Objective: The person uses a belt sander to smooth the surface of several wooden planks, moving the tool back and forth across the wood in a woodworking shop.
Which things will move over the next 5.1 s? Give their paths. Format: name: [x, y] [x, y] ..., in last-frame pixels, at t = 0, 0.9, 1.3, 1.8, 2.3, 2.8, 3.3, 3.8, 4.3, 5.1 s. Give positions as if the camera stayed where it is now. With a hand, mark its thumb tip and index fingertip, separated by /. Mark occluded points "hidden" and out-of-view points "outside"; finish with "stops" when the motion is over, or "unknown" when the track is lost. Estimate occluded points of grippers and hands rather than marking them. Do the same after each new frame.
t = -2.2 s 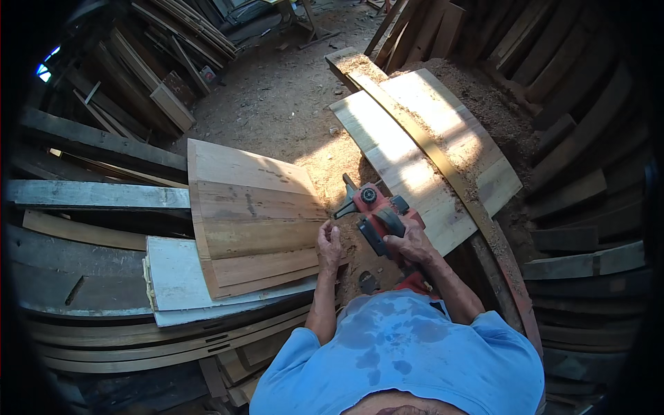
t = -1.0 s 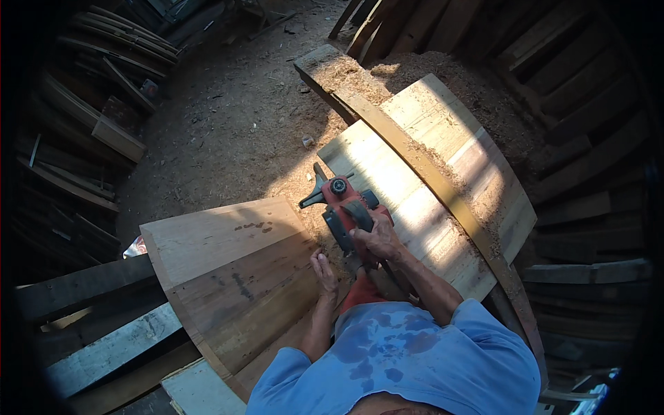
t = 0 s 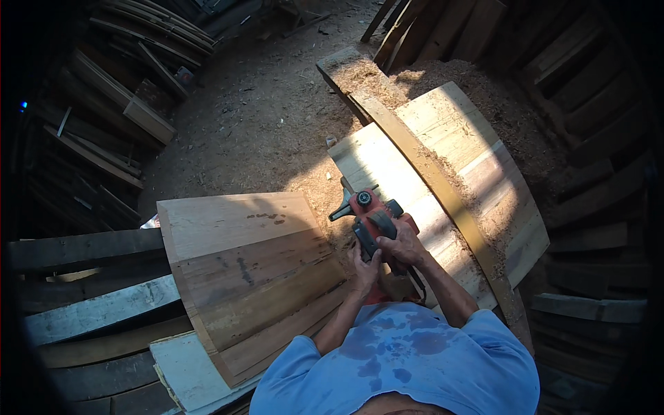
red and black electric planer: [377, 222] [341, 166] [364, 206] [349, 182] [347, 178] [355, 195] [340, 170] [355, 195] [345, 175] [331, 151]
left hand: [379, 251]/[358, 238] [346, 192]/[327, 181] [368, 230]/[351, 215] [354, 211]/[338, 195] [348, 203]/[336, 193] [358, 218]/[342, 205] [340, 191]/[328, 183] [354, 216]/[344, 205] [344, 195]/[334, 187] [306, 176]/[302, 173]
right hand: [379, 240]/[377, 225] [337, 179]/[338, 165] [364, 223]/[366, 211] [348, 198]/[352, 190] [348, 192]/[350, 182] [357, 211]/[358, 201] [339, 183]/[343, 174] [353, 213]/[359, 205] [344, 189]/[349, 180] [328, 166]/[331, 158]

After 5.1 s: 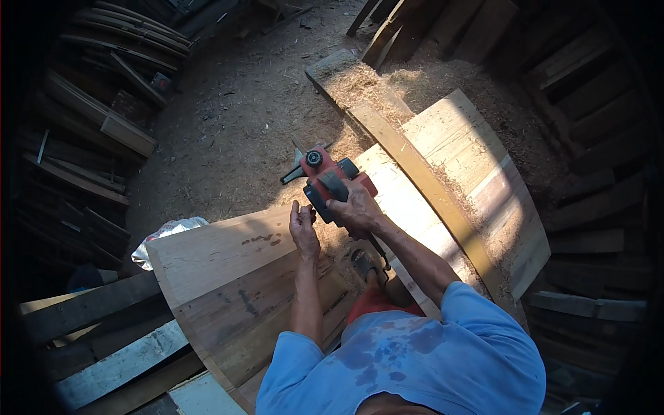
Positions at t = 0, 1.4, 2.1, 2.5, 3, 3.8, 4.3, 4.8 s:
red and black electric planer: [331, 184] [445, 216] [466, 249] [467, 243] [476, 268] [528, 313] [523, 304] [441, 274]
wide pale wooden panel: [449, 200] [461, 192] [463, 203] [456, 197] stops
left hand: [302, 207]/[296, 200] [356, 171]/[355, 174] [349, 167]/[355, 177] [353, 179]/[356, 185] [338, 174]/[325, 177] [474, 288]/[488, 261] [461, 267]/[470, 238] [338, 247]/[323, 242]
right hand: [329, 204]/[331, 191] [443, 238]/[446, 229] [455, 269]/[462, 248] [464, 264]/[470, 244] [465, 292]/[469, 269] [519, 318]/[523, 309] [513, 314]/[516, 302] [439, 296]/[440, 279]

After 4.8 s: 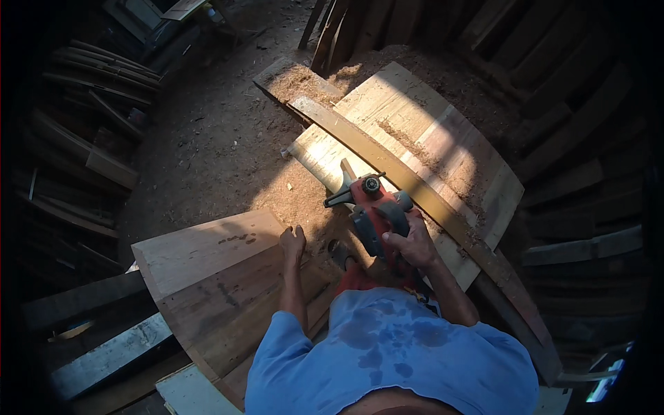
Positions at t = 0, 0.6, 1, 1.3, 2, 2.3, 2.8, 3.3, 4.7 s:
red and black electric planer: [382, 215] [354, 213] [321, 185] [293, 155] [363, 234] [322, 187] [294, 157] [368, 229] [340, 202]
left hand: [301, 226]/[288, 226] [362, 239]/[338, 229] [327, 206]/[310, 200] [297, 171]/[290, 167] [367, 256]/[347, 245] [326, 208]/[311, 199] [299, 177]/[290, 173] [369, 252]/[350, 242] [344, 221]/[326, 211]
right hand: [385, 236]/[384, 221] [360, 229]/[360, 219] [325, 199]/[325, 189] [293, 166]/[289, 152] [368, 254]/[370, 239] [324, 202]/[324, 188] [295, 166]/[291, 155] [371, 247]/[371, 229] [342, 222]/[343, 207]

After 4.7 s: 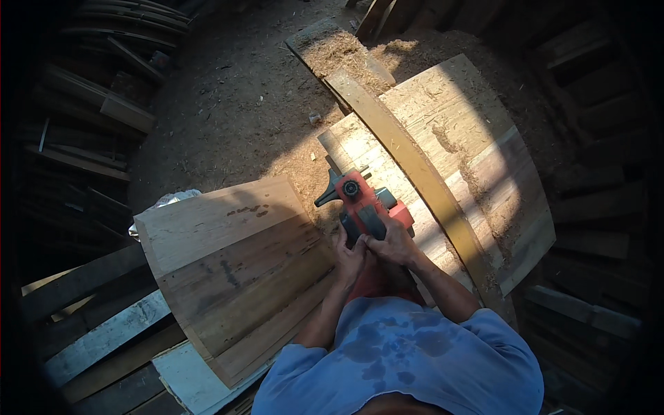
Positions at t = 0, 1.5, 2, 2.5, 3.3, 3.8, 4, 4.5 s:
red and black electric planer: [366, 213] [340, 170] [343, 173] [390, 249] [334, 155] [395, 255] [370, 215] [322, 141]
left hand: [366, 234]/[349, 215] [336, 189]/[330, 177] [340, 192]/[334, 183] [385, 271]/[371, 254] [328, 176]/[324, 166] [388, 275]/[377, 261] [365, 236]/[354, 220] [319, 162]/[316, 154]
right hand: [364, 240]/[369, 220] [336, 195]/[339, 159] [339, 198]/[341, 167] [389, 277]/[395, 261] [331, 176]/[331, 135] [394, 283]/[399, 251] [369, 241]/[372, 221] [321, 162]/[317, 144]

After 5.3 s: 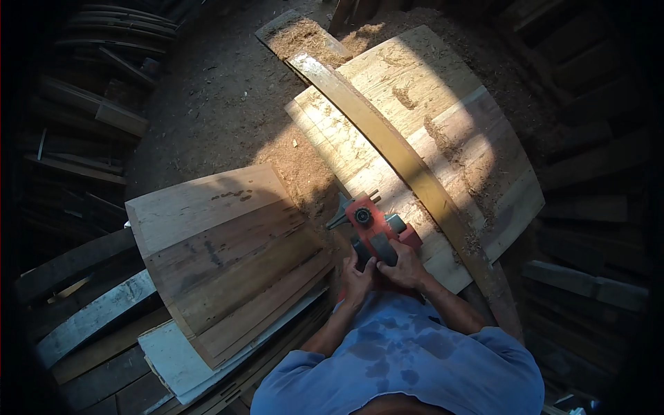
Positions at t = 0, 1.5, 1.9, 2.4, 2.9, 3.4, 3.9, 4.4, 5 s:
red and black electric planer: [377, 238] [353, 198] [312, 138] [369, 219] [305, 130] [372, 222] [367, 218] [302, 131] [386, 243]
left hand: [374, 259]/[360, 243] [351, 219]/[341, 207] [312, 155]/[308, 148] [367, 241]/[353, 227] [301, 143]/[300, 139] [369, 241]/[358, 229] [363, 237]/[353, 223] [297, 142]/[299, 139] [378, 258]/[370, 245]
right hand: [376, 266]/[383, 251] [352, 224]/[356, 207] [307, 161]/[307, 149] [369, 247]/[373, 229] [301, 152]/[300, 143] [370, 249]/[373, 234] [366, 245]/[370, 228] [298, 149]/[297, 143] [385, 270]/[390, 256]

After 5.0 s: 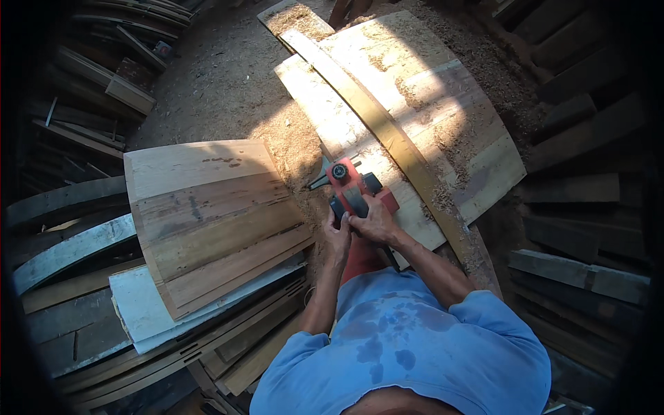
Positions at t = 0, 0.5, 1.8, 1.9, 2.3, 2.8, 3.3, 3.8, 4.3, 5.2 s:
red and black electric planer: [354, 195] [349, 187] [385, 246] [377, 234] [322, 140] [312, 128] [381, 241] [366, 212] [318, 138] [394, 264]
left hand: [346, 212]/[340, 200] [343, 205]/[335, 194] [379, 265]/[364, 249] [372, 252]/[360, 238] [315, 157]/[314, 149] [309, 142]/[307, 141] [375, 259]/[364, 245] [361, 234]/[351, 222] [315, 152]/[313, 146] [389, 282]/[374, 267]
right hand: [349, 217]/[356, 206] [346, 210]/[350, 198] [384, 273]/[388, 259] [377, 260]/[381, 247] [313, 157]/[317, 146] [305, 147]/[307, 136] [381, 267]/[382, 253] [364, 238]/[368, 227] [312, 158]/[315, 149] [396, 292]/[398, 279]

